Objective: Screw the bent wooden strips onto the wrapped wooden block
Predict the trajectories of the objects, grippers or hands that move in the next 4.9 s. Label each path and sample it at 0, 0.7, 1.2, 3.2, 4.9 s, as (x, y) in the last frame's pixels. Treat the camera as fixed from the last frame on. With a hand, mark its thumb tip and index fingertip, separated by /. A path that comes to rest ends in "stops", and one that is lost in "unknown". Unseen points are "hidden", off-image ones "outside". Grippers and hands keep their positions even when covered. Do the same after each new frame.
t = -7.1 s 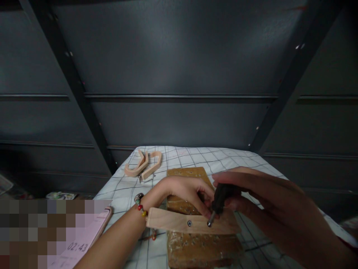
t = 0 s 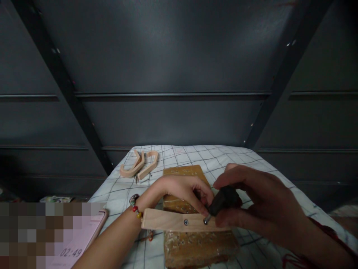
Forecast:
black-handled screwdriver: (222, 201) (222, 203) (224, 202) (221, 192) (226, 202)
left hand: (208, 229)/(202, 216) (206, 219)/(211, 212) (207, 219)/(210, 216) (209, 219)/(207, 215) (207, 219)/(213, 215)
right hand: (210, 219)/(216, 199) (221, 209)/(207, 195) (219, 212)/(218, 197) (211, 201)/(213, 191) (215, 216)/(221, 201)

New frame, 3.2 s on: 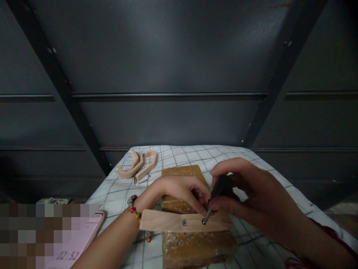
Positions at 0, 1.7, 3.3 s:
black-handled screwdriver: (219, 192) (223, 202) (223, 198)
right hand: (209, 202)/(210, 191) (213, 216)/(219, 201) (209, 198)/(222, 196)

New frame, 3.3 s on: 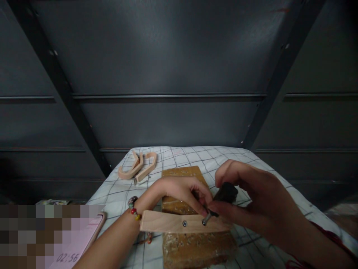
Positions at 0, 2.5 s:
right hand: (209, 198)/(222, 196) (209, 199)/(232, 202)

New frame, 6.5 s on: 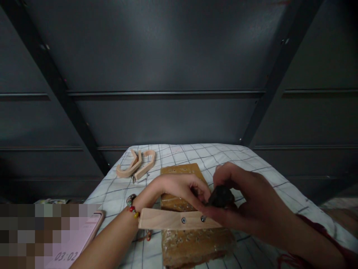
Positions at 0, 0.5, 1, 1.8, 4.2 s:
black-handled screwdriver: (219, 199) (215, 194) (217, 200) (217, 199) (211, 192)
right hand: (205, 204)/(217, 197) (203, 202)/(203, 184) (220, 200)/(203, 189) (209, 205)/(199, 193) (211, 192)/(195, 184)

